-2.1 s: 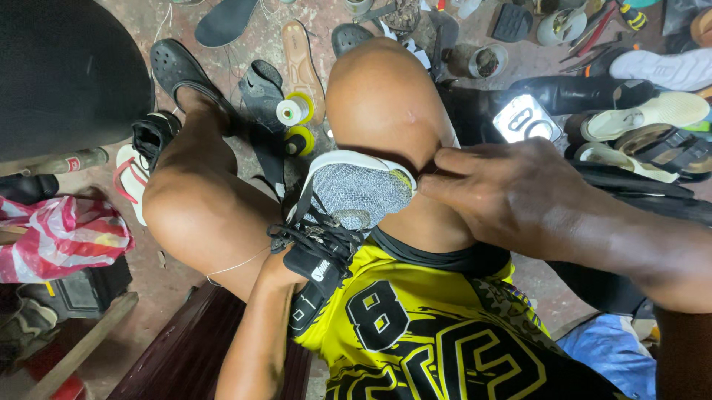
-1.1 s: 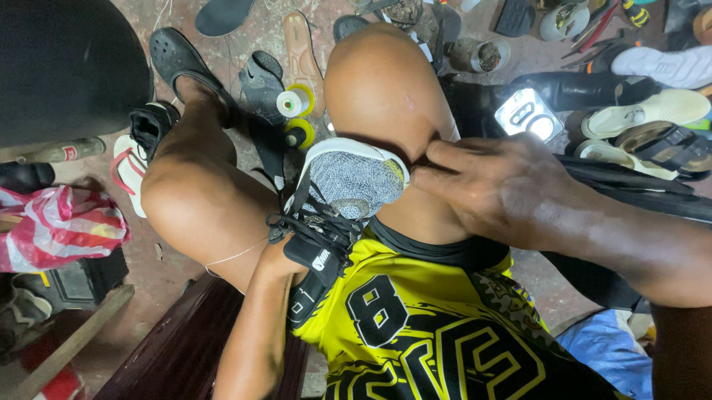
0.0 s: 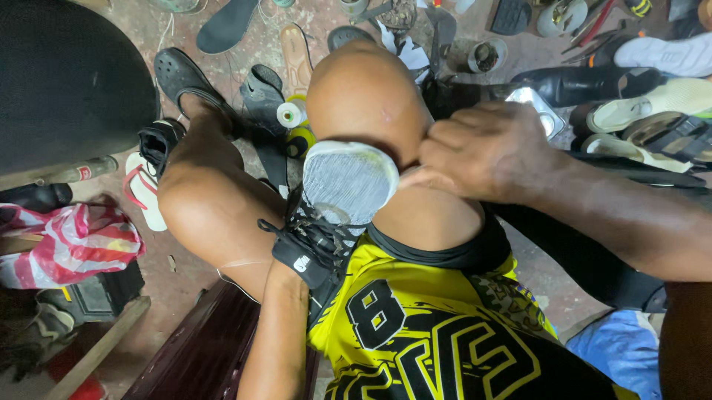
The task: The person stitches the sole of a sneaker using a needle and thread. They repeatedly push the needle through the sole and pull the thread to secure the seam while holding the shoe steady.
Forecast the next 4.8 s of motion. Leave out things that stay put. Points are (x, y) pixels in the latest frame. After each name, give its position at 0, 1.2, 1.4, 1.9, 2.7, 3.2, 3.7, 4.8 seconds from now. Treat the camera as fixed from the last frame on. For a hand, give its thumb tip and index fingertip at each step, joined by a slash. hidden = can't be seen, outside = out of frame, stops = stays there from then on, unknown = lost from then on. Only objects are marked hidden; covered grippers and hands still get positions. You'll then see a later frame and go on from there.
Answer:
grey knit sneaker with black laces: (336, 209) (334, 197) (343, 191) (325, 197) (316, 195) (323, 216) (357, 197) (333, 212)
wooden-handled stitching awl: hidden hidden (420, 194) hidden hidden (466, 176) (446, 153) (420, 169)
white stitching thread: (234, 278) (406, 174) (390, 200) (413, 206) (411, 211) (429, 180) (277, 278) (408, 169)
left hand: (332, 204)/(338, 187) (403, 211)/(404, 196) (383, 229)/(372, 190) (421, 226)/(412, 158) (433, 229)/(388, 145) (287, 271)/(267, 244) (271, 294)/(273, 328) (330, 251)/(334, 254)
right hand: (410, 184)/(443, 156) (429, 215)/(454, 189) (405, 214)/(409, 175) (424, 215)/(420, 196) (482, 171)/(462, 143) (453, 200)/(434, 140) (398, 173)/(410, 128) (380, 204)/(384, 138)

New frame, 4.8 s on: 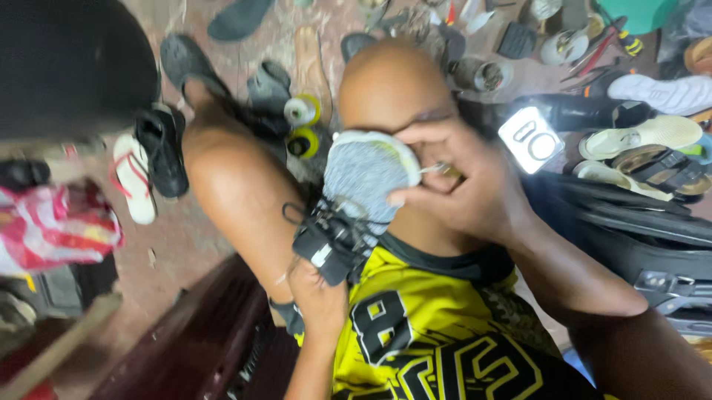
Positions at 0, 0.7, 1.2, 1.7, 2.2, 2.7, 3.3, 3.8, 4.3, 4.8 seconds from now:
grey knit sneaker with black laces: (358, 202) (375, 193) (360, 196) (347, 210) (344, 219) (352, 215) (355, 207) (356, 240) (353, 242) (376, 232)
wooden-handled stitching awl: (443, 169) (396, 173) (378, 177) (377, 177) (415, 126) (428, 131) (542, 143) (410, 247) (404, 250) (427, 232)
white stitching thread: (428, 169) (361, 183) (352, 191) (381, 153) (430, 92) (405, 141) (383, 185) (446, 145) stops
left hand: (336, 250)/(340, 253) (314, 248)/(316, 241) (318, 263)/(321, 254) (322, 258)/(330, 257) (324, 257)/(330, 258) (260, 276)/(259, 260) (392, 204)/(331, 119) (381, 276)/(335, 169) (388, 273)/(338, 173) (396, 244)/(374, 164)
right hand: (398, 202)/(410, 134) (361, 211)/(353, 134) (343, 205)/(340, 136) (354, 205)/(341, 146) (405, 143)/(408, 163) (408, 115)/(411, 142) (553, 121)/(503, 132) (421, 249)/(391, 238) (418, 250)/(382, 240) (461, 240)/(418, 218)

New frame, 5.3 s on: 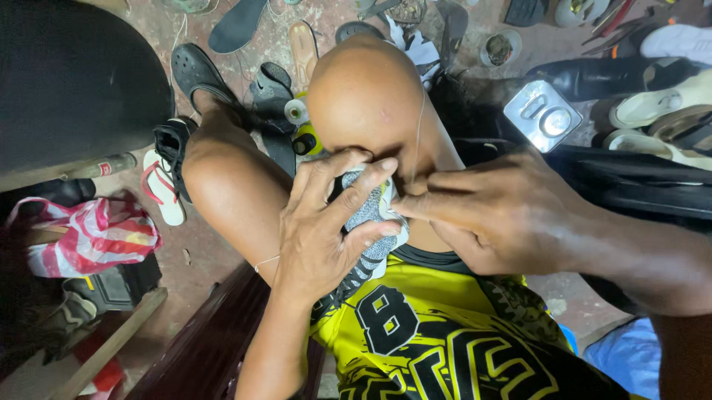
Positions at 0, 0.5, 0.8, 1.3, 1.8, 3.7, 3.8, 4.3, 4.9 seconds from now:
grey knit sneaker with black laces: (367, 220) (370, 230) (377, 228) (369, 235) (366, 236) (372, 201) (374, 205) (375, 213) (370, 212)
wooden-handled stitching awl: (417, 189) (428, 196) (431, 191) (442, 186) (442, 199) (494, 158) (498, 164) (481, 167) (460, 170)
white stitching thread: (421, 128) (421, 128) (421, 128) (421, 128) (421, 128) (269, 289) (268, 292) (285, 290) (290, 344)
left hand: (401, 232)/(385, 161) (394, 237)/(364, 188) (409, 232)/(393, 179) (310, 259)/(295, 238) (292, 276)/(347, 237) (294, 228)/(355, 197) (289, 222)/(350, 199) (314, 231)/(376, 201) (310, 315)/(307, 311)
right hand: (437, 215)/(402, 202) (462, 216)/(413, 211) (459, 214)/(420, 208) (467, 212)/(434, 202) (460, 214)/(431, 208) outside outside/(498, 374) (375, 264)/(378, 248) (391, 213)/(403, 222)

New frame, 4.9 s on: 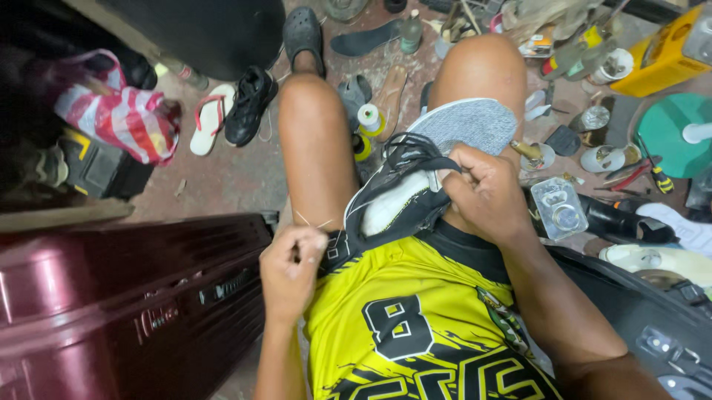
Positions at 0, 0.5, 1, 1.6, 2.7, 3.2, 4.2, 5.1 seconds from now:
grey knit sneaker with black laces: (428, 164) (425, 168) (417, 161) (408, 165) (390, 167) (372, 204) (381, 204) (378, 196)
wooden-handled stitching awl: (525, 150) (521, 151) (510, 150) (497, 164) (486, 159) (465, 167) (479, 155) (469, 148)
white stitching thread: (311, 222) (331, 212) (318, 200) (306, 188) (306, 207) (456, 170) (479, 180) (453, 174)
left hand: (317, 237)/(318, 232) (361, 247)/(375, 218) (341, 221)/(340, 215) (326, 209)/(335, 196) (363, 222)/(367, 217) (360, 218)/(362, 203) (365, 220)/(372, 208) (378, 187)/(386, 184)
right hand: (446, 173)/(451, 184) (428, 179)/(439, 191) (421, 185)/(426, 192) (411, 193)/(416, 202) (357, 200)/(356, 185) (480, 173)/(471, 153) (496, 165)/(489, 154) (473, 157)/(475, 135)

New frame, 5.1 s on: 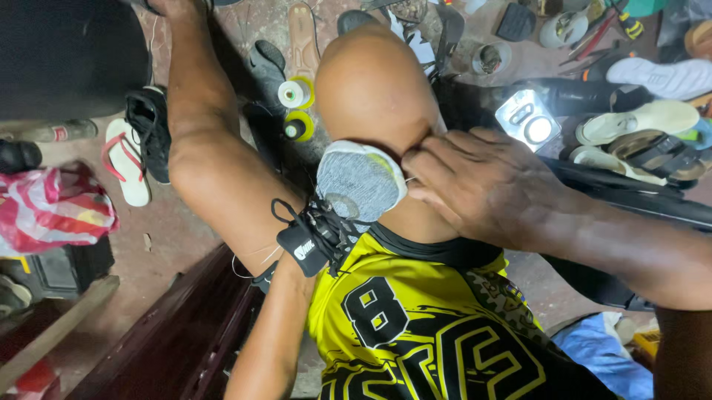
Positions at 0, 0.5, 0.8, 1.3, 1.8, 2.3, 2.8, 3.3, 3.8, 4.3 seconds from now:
grey knit sneaker with black laces: (343, 206) (336, 215) (330, 219) (334, 196) (351, 181) (346, 192) (341, 191) (360, 203) (352, 204) (366, 194)
wooden-handled stitching awl: (417, 180) (437, 167) (494, 134) (474, 174) (444, 186) (457, 207) (472, 201) (489, 195) (446, 160) (461, 143)
white stitching thread: (409, 180) (418, 177) (426, 164) (422, 169) (409, 188) (448, 207) (425, 194) (447, 196) (441, 175) (287, 257)
left hand: (338, 201)/(345, 188) (317, 186)/(331, 173) (303, 246)/(314, 230) (416, 209)/(416, 188) (398, 216)/(395, 178) (448, 234)/(443, 164) (452, 239)/(421, 152) (340, 243)/(321, 212) (302, 254)/(293, 281) (257, 281)/(247, 292)
right hand: (425, 188)/(418, 163) (418, 188)/(471, 155) (452, 157)/(506, 133) (440, 195)/(493, 174) (419, 217)/(411, 177) (430, 220)/(435, 208) (630, 54)/(623, 46) (486, 177)/(451, 157) (397, 196)/(388, 135) (410, 166)/(416, 117)

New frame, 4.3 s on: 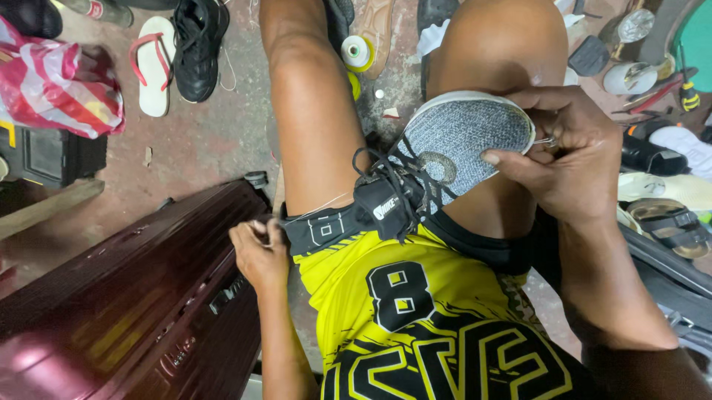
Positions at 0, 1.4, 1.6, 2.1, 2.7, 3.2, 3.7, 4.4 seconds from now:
grey knit sneaker with black laces: (443, 161) (399, 174) (396, 172) (388, 180) (428, 182) (437, 185) (429, 192) (398, 188)
wooden-handled stitching awl: (550, 141) (479, 159) (483, 152) (485, 156) (487, 160) (483, 161) (480, 163) (501, 143)
white stitching thread: (317, 208) (445, 159) (429, 158) (398, 162) (349, 168) hidden hidden (436, 177)
left hand: (263, 227)/(251, 235) (349, 173)/(361, 148) (361, 188)/(355, 159) (359, 206)/(363, 192) (376, 178)/(356, 124) (448, 159)/(449, 121) (439, 160)/(446, 138) (366, 186)/(378, 172)
right hand: (483, 150)/(511, 101) (433, 195)/(443, 123) (431, 188)/(455, 114) (435, 161)/(435, 128) (448, 171)/(459, 137) (462, 154)/(461, 140) (449, 159)/(449, 156) (504, 150)/(487, 139)

